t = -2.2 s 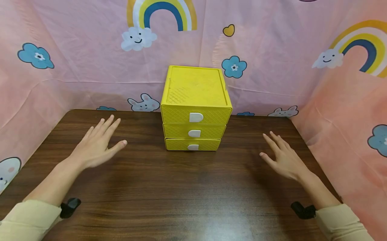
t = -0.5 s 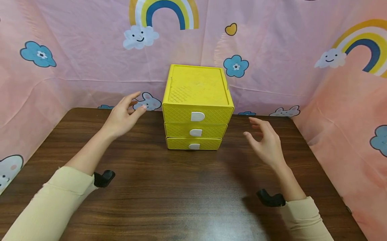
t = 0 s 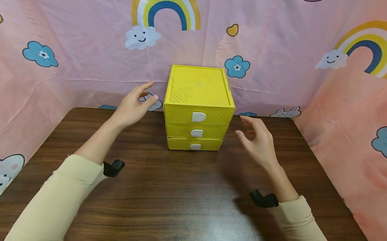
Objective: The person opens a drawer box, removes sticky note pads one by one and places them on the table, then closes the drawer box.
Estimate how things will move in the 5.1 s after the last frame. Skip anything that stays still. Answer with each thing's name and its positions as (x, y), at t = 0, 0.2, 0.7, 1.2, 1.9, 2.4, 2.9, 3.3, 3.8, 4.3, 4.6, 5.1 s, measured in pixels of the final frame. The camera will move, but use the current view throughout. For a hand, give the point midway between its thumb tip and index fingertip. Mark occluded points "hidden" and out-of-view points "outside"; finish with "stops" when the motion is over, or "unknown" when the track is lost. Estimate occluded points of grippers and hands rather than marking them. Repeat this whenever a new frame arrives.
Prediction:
left hand: (150, 89) (154, 86) (158, 84) (163, 83) (164, 85) stops
right hand: (233, 124) (229, 124) (220, 123) (208, 122) (199, 118) (195, 116) (195, 115) (194, 115) (194, 118) (195, 122) (194, 125) (194, 130)

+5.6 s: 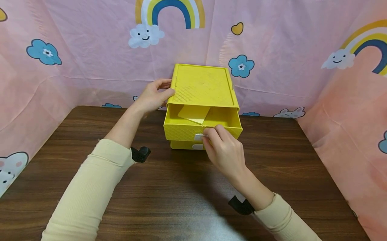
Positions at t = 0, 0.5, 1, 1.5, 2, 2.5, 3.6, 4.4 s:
yellow plastic drawer with white handle: (203, 125) (202, 127) (202, 129) (202, 132) (203, 134) (202, 137) (202, 142) (202, 143)
right hand: (198, 135) (198, 139) (198, 144) (198, 152) (198, 156) (198, 163) (196, 176) (198, 177)

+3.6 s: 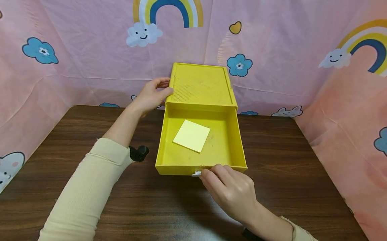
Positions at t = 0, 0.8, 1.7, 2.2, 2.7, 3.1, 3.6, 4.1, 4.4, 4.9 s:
right hand: (195, 174) (197, 176) (198, 177) (203, 173) (202, 169) (201, 166) (197, 154) (187, 143) (181, 137) (175, 131)

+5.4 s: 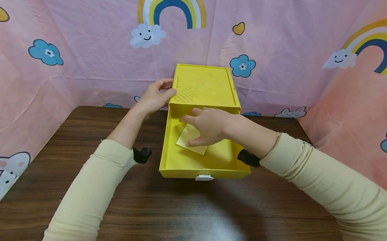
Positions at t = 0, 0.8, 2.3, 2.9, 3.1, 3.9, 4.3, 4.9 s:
pale yellow sticky note pad: (193, 137) (192, 138) (191, 135) (195, 132) (198, 133) (220, 127) (231, 123) (248, 117)
right hand: (177, 133) (180, 140) (184, 135) (188, 134) (189, 135) (212, 131) (222, 125) (238, 118)

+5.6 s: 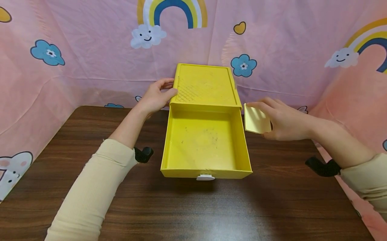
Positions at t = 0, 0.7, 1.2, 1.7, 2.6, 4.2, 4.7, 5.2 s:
pale yellow sticky note pad: (258, 119) (254, 130) (251, 137) (250, 145) hidden hidden hidden hidden
right hand: (248, 121) (244, 130) (241, 137) (237, 144) (232, 159) unknown

